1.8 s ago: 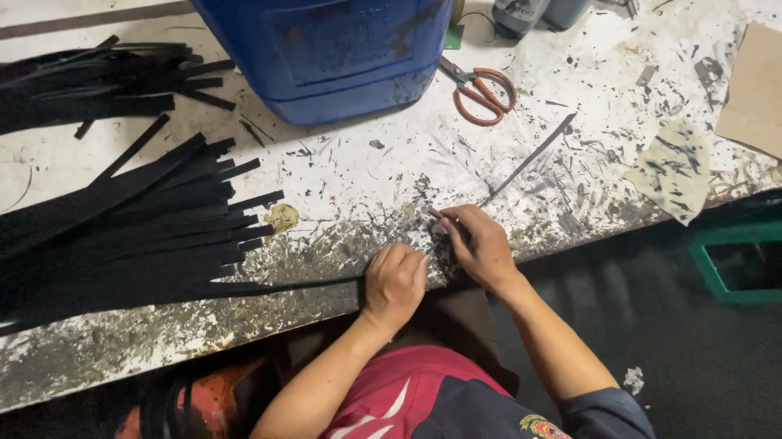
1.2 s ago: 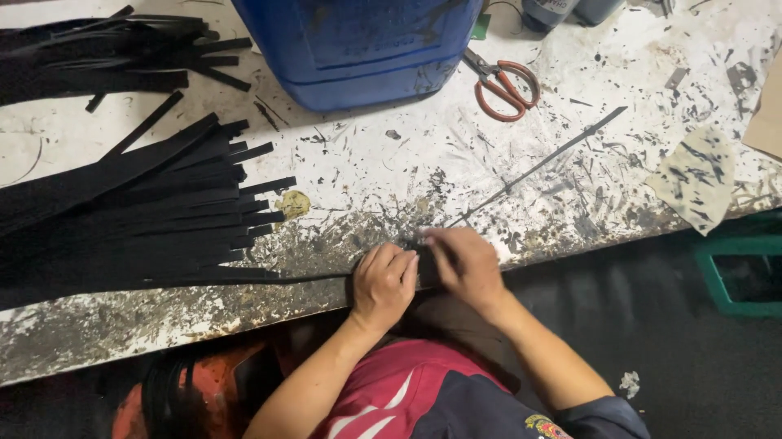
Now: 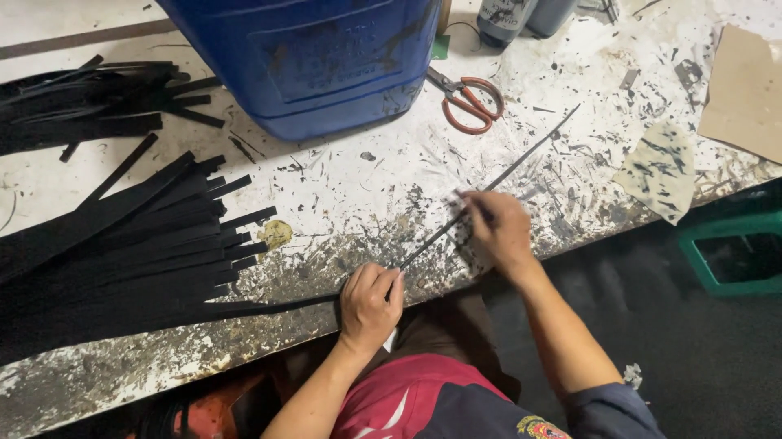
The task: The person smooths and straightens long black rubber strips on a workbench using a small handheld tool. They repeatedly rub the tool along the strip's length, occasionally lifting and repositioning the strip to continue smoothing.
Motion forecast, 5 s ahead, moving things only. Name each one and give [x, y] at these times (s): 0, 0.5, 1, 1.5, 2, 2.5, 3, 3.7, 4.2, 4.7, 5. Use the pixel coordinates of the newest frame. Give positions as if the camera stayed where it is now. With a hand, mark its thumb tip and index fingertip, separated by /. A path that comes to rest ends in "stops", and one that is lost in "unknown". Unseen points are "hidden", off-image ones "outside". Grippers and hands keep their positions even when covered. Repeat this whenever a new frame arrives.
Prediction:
long black rubber strip: [323, 299] [326, 298] [372, 284] [375, 283] [377, 284] [378, 288] [390, 285] [426, 246] stops
small reddish-brown smoothing tool: [468, 200] [447, 216] [413, 238] [397, 260] [399, 256] [467, 188] [462, 202] [456, 206] [459, 207] [446, 218] [457, 208]
left hand: [400, 274]/[397, 275] [402, 272]/[398, 274] [393, 278]/[389, 279] [393, 278]/[390, 280] [394, 278]/[388, 281] [395, 282]/[390, 284] [384, 294]/[380, 293] [393, 280]/[391, 278] stops
right hand: [467, 204]/[463, 199] [444, 221]/[441, 215] [412, 243]/[406, 239] [401, 265]/[401, 263] [401, 258]/[401, 257] [468, 191]/[473, 191] [464, 211]/[463, 206] [462, 209]/[463, 208] [463, 209]/[464, 206] [447, 222]/[447, 218] [460, 212]/[463, 209]

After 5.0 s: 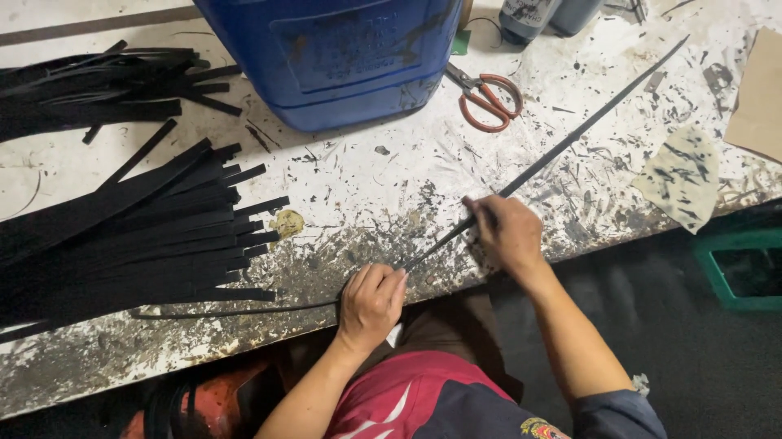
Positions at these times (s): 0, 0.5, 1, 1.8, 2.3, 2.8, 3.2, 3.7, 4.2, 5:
long black rubber strip: [440, 244] [442, 242] [441, 242] [439, 247] [442, 246] [439, 256] [447, 245] [452, 241] [432, 266] [418, 276]
small reddish-brown smoothing tool: [470, 205] [472, 204] [482, 195] [445, 231] [480, 198] [427, 241] [517, 195] [508, 197] [520, 201] [504, 212]
left hand: [404, 277]/[403, 275] [403, 276]/[401, 277] [403, 276]/[401, 276] [402, 277]/[399, 280] [403, 280]/[399, 280] [401, 264]/[396, 255] [426, 261]/[422, 250] [419, 251]/[417, 244] [392, 272]/[386, 267] [400, 293]/[391, 285]
right hand: [473, 209]/[477, 206] [474, 207]/[480, 208] [486, 198]/[491, 199] [447, 235]/[452, 233] [483, 203]/[484, 200] [429, 239]/[424, 237] [523, 200]/[520, 197] [513, 205]/[514, 201] [526, 210]/[521, 206] [510, 220]/[507, 218]

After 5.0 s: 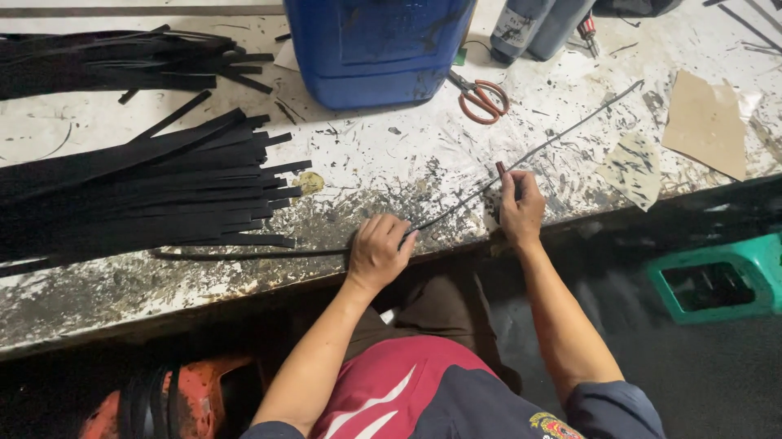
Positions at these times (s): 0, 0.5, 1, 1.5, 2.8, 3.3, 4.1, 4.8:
long black rubber strip: [430, 223] [474, 184] [488, 159] [487, 169] [494, 162] [493, 169] [510, 152] [509, 134]
small reddish-brown smoothing tool: [502, 171] [483, 159] [455, 181] [473, 177] [464, 181] [451, 189] [457, 177] [440, 181]
left hand: [415, 235]/[408, 227] [395, 231]/[395, 230] [409, 216]/[407, 218] [409, 211]/[408, 212] [414, 213]/[411, 214] [415, 216]/[411, 219] [403, 222]/[401, 222] [418, 210]/[415, 211]
right hand: [508, 177]/[505, 177] [489, 162]/[488, 162] [458, 185]/[458, 181] [476, 181]/[478, 179] [468, 187]/[469, 186] [456, 191]/[454, 195] [460, 181]/[459, 177] [446, 187]/[445, 184]

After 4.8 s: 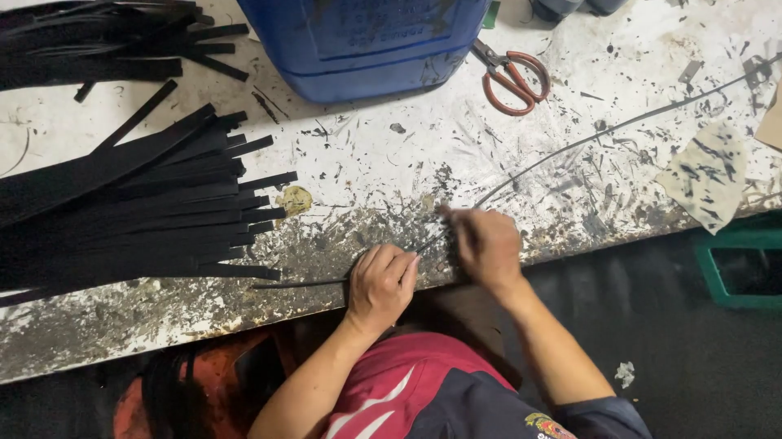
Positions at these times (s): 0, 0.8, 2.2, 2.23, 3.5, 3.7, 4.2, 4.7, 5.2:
long black rubber strip: [540, 162] [553, 160] [560, 125] [561, 126] [585, 81] [590, 83] [599, 82] [586, 82] [578, 75]
small reddish-brown smoothing tool: [447, 213] [456, 210] [450, 194] [442, 201] [460, 192] [448, 206] [447, 203] [447, 212] [397, 244]
left hand: [416, 258]/[413, 259] [409, 268]/[406, 268] [415, 259]/[410, 261] [415, 260]/[411, 261] [406, 264]/[401, 265] [406, 264]/[401, 266] [406, 265]/[401, 266] [374, 283]/[368, 285] [386, 277]/[380, 278]
right hand: [454, 221]/[453, 218] [463, 215]/[464, 214] [456, 201]/[455, 194] [452, 203]/[452, 198] [467, 198]/[466, 194] [454, 210]/[451, 207] [452, 210]/[452, 206] [452, 220]/[449, 214] [405, 250]/[403, 245]

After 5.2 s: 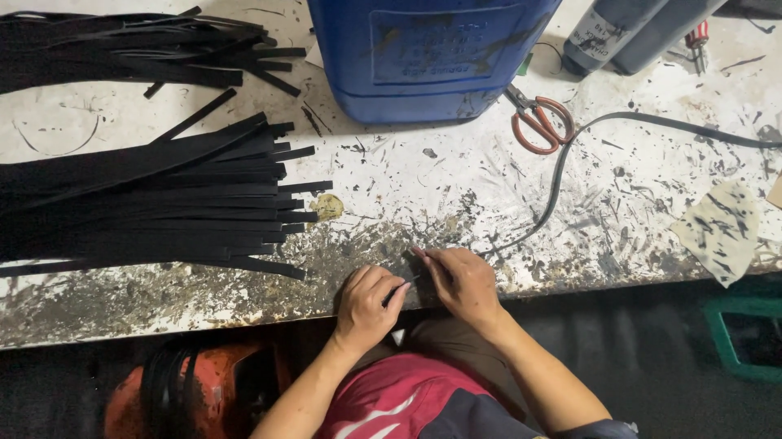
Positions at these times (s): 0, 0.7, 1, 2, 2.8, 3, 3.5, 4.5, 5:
small reddish-brown smoothing tool: [420, 254] [417, 260] [415, 263] [408, 262] [394, 277] [394, 278] [424, 256] [432, 249] [431, 249]
left hand: [407, 284]/[401, 284] [408, 283]/[402, 284] [404, 283]/[399, 282] [399, 268]/[394, 271] [384, 261]/[380, 275] [384, 262]/[380, 276] [393, 266]/[386, 277] [404, 269]/[395, 276] [405, 269]/[396, 276]
right hand: [428, 260]/[426, 256] [424, 265]/[423, 261] [421, 268]/[421, 263] [412, 269]/[411, 265] [393, 284]/[392, 278] [393, 286]/[392, 281] [427, 261]/[423, 253] [434, 255]/[433, 249] [433, 255]/[431, 250]

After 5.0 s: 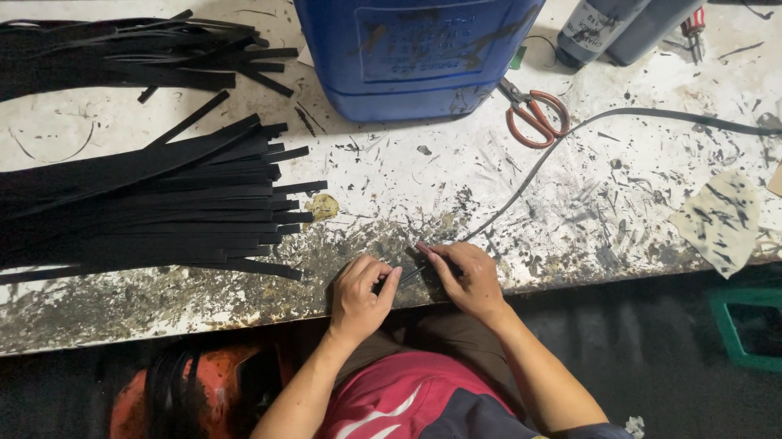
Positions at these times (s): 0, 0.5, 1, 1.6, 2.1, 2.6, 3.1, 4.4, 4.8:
long black rubber strip: [606, 112] [606, 112] [606, 112] [605, 112] [603, 112] [600, 111] [601, 111] [610, 151] [573, 164]
left hand: [399, 270]/[390, 277] [399, 270]/[390, 277] [400, 270]/[390, 277] [401, 271]/[390, 278] [400, 270]/[390, 277] [399, 271]/[389, 277] [400, 272]/[390, 277] [397, 308]/[383, 294] [367, 313]/[357, 303]

